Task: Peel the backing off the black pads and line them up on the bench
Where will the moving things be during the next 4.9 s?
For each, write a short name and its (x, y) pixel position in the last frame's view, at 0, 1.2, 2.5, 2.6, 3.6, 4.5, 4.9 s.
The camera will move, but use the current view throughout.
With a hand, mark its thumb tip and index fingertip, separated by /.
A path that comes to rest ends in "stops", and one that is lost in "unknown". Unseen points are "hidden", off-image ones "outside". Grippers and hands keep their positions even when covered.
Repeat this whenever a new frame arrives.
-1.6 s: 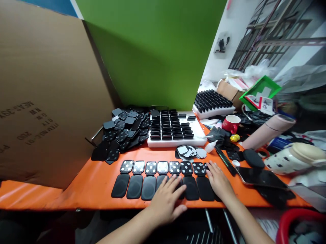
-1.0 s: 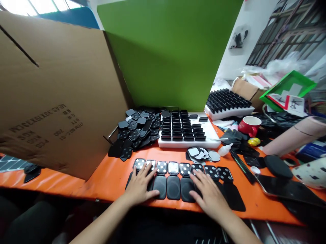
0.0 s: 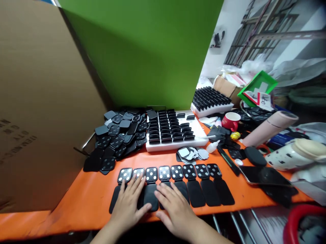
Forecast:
small white glue bottle: (212, 146) (230, 161) (231, 163) (231, 163) (232, 164) (235, 167) (216, 165)
left hand: (149, 204)/(148, 179) (229, 224)/(227, 196) unknown
right hand: (161, 213)/(155, 193) (226, 155)/(226, 158) (227, 158)/(223, 160) (227, 158)/(223, 160) (228, 159)/(225, 160) (231, 161)/(227, 162) (211, 162)/(209, 165)

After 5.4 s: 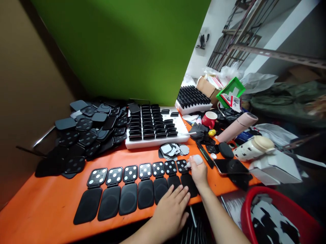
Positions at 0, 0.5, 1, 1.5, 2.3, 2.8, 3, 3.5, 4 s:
small white glue bottle: (195, 161) (195, 157) (182, 162) (182, 158) (171, 161) (169, 158) (157, 162) (154, 158) (142, 163)
left hand: (189, 215)/(193, 195) (188, 214)/(192, 195) (187, 213)/(191, 196) (188, 216)/(192, 196) (161, 205)/(165, 205) (161, 205)/(164, 206) (155, 205)/(157, 205) (152, 205)/(154, 206) (146, 206)/(146, 209)
right hand: (191, 158)/(189, 161) (190, 154)/(188, 157) (178, 158)/(176, 160) (178, 155)/(176, 157) (166, 159)/(165, 160) (164, 155)/(162, 156) (153, 160)/(152, 163) (149, 157)/(149, 159) (136, 163)/(136, 166)

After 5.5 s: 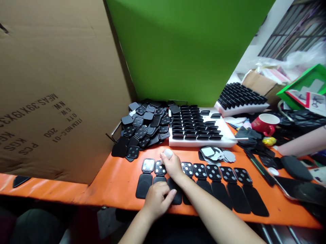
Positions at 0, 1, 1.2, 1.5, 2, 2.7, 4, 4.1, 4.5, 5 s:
small white glue bottle: (167, 155) (152, 151) (161, 149) (204, 153) (245, 152) stops
black square pad: (229, 157) (229, 157) (229, 157) (229, 157) (229, 157) (229, 157) (243, 174) stops
left hand: (173, 190)/(166, 201) (158, 184)/(154, 196) (157, 184)/(155, 196) (158, 184)/(155, 195) (161, 183)/(155, 193) (188, 196)/(184, 205) (273, 230)/(259, 198) (273, 231)/(259, 197) unknown
right hand: (163, 153)/(162, 156) (147, 152)/(149, 155) (157, 146)/(155, 150) (201, 150)/(198, 152) (249, 148)/(242, 149) (236, 156)/(236, 157) (247, 173)/(253, 178) (246, 173)/(253, 178) (246, 173)/(252, 178) (242, 172)/(253, 178)

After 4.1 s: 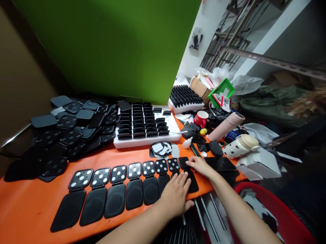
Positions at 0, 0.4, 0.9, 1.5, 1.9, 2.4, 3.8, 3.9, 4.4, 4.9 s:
black square pad: (175, 150) (175, 150) (175, 150) (175, 150) (175, 150) (175, 151) (173, 164) stops
right hand: (187, 162)/(191, 165) (187, 162)/(190, 165) (184, 162)/(191, 165) (186, 172)/(180, 166) (178, 157)/(178, 155) (185, 152)/(185, 155) (176, 163)/(179, 166) stops

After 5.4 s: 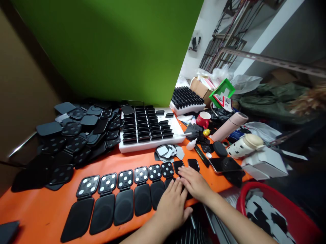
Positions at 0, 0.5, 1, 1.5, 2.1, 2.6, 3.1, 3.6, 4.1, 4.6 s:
black square pad: (180, 152) (180, 152) (180, 152) (180, 152) (180, 153) (181, 160) (167, 170) stops
right hand: (183, 176)/(178, 172) (180, 175)/(175, 169) (194, 173)/(189, 165) (183, 177)/(178, 171) (178, 157)/(180, 153) (185, 158)/(185, 164) (172, 167)/(174, 172) stops

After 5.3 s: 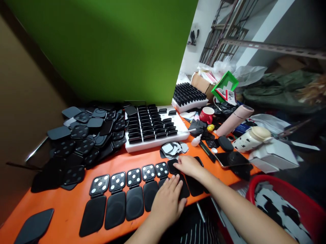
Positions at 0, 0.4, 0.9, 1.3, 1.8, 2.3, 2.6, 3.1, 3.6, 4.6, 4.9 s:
black square pad: (184, 147) (184, 147) (184, 147) (184, 147) (177, 163) (162, 170) stops
right hand: (176, 164)/(180, 166) (176, 180)/(171, 171) (183, 154)/(182, 150) (188, 152)/(188, 153) (182, 164)/(183, 168) (167, 168)/(168, 172) (167, 168)/(167, 172) (165, 168)/(169, 171) (162, 168)/(167, 167) (164, 153)/(167, 148) (171, 152)/(169, 147)

